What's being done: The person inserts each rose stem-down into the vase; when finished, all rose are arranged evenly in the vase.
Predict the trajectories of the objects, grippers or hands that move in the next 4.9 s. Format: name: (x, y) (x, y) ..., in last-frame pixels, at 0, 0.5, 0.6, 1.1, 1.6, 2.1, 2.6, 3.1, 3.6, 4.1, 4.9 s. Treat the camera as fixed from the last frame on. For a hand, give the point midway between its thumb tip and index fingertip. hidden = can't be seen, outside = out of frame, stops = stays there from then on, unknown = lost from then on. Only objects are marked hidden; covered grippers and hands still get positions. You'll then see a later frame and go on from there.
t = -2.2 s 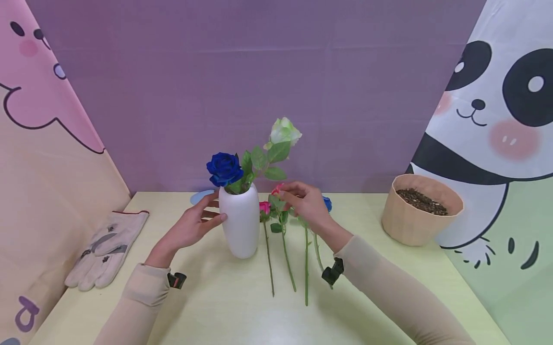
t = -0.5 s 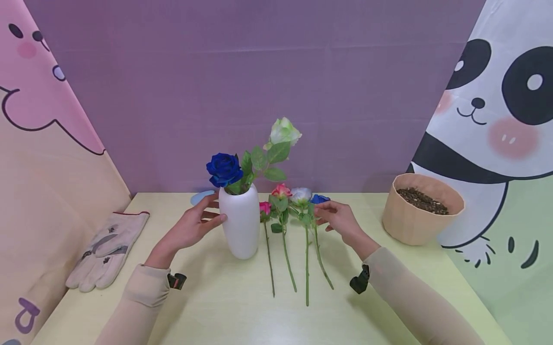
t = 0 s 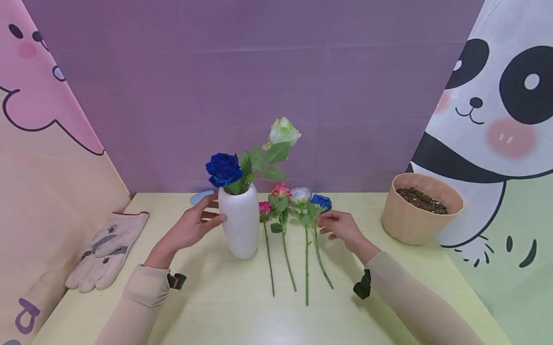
bright blue rose: (315, 233) (315, 233) (315, 233) (315, 233) (316, 231) (320, 224) (320, 210) (319, 201) (317, 197) stops
right hand: (327, 216) (327, 224) (327, 225) (324, 228) (326, 225) (330, 217) (330, 207) (328, 199) stops

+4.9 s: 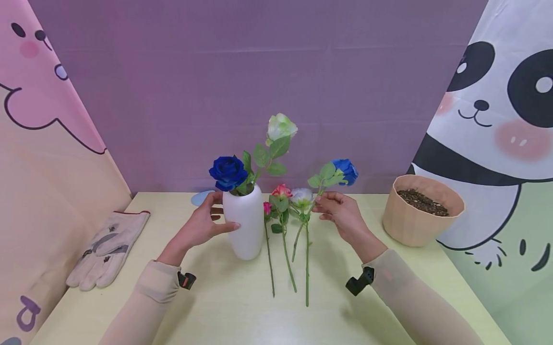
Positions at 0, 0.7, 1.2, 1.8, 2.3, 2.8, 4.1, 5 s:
bright blue rose: (319, 194) (326, 183) (328, 174) (329, 165) (329, 158) (330, 153) (295, 165) (286, 157)
right hand: (326, 196) (331, 187) (332, 178) (332, 168) (331, 162) (329, 157) (289, 172) (283, 171)

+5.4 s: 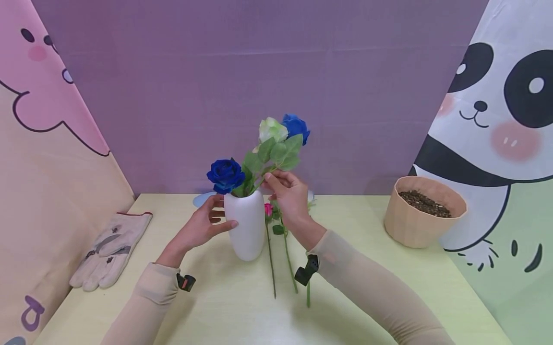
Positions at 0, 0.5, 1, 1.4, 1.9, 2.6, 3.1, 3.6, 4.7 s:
bright blue rose: (280, 155) (267, 155) (268, 160) (268, 159) (261, 158) (263, 159) (261, 161) (267, 163) (267, 163)
right hand: (278, 174) (269, 180) (267, 181) (269, 178) (266, 181) (267, 182) (266, 184) (275, 187) (310, 201)

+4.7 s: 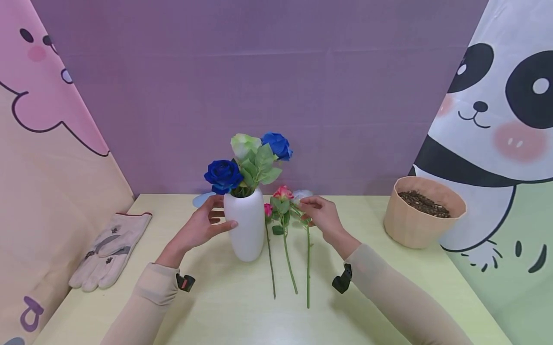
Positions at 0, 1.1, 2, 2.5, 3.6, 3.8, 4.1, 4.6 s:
white rose: (308, 238) (308, 238) (310, 238) (310, 239) (308, 229) (307, 223) (310, 216) (316, 204)
right hand: (309, 202) (318, 226) (317, 232) (316, 233) (319, 217) (320, 211) (323, 205) (328, 195)

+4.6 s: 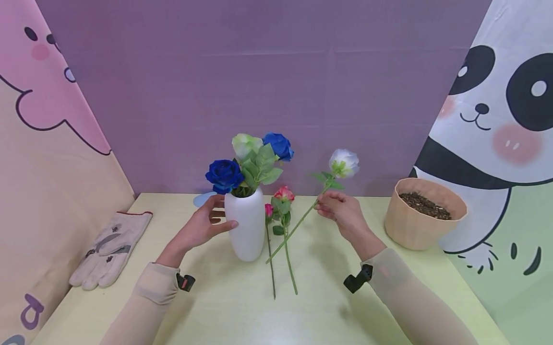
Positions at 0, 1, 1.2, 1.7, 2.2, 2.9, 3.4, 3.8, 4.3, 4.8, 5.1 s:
white rose: (318, 199) (331, 176) (333, 172) (337, 168) (333, 166) (322, 165) (318, 162) (316, 157) (313, 156) (311, 155) (308, 154)
right hand: (329, 195) (340, 174) (342, 171) (344, 167) (337, 167) (322, 167) (314, 165) (311, 164) (307, 164) (301, 165) (297, 166)

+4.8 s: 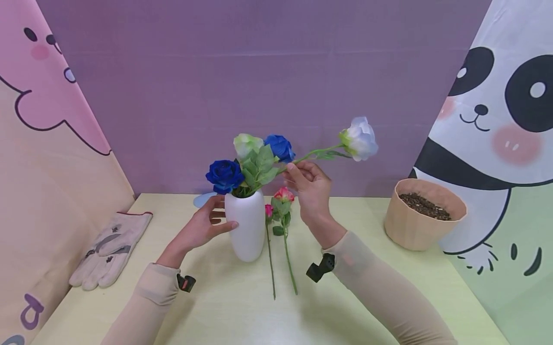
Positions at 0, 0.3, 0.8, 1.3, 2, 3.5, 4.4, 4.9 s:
white rose: (311, 155) (309, 155) (302, 153) (297, 153) (285, 155) (271, 157) (266, 156) (258, 162)
right hand: (302, 166) (297, 167) (290, 169) (287, 168) (278, 176) (272, 176) (270, 174) (265, 181)

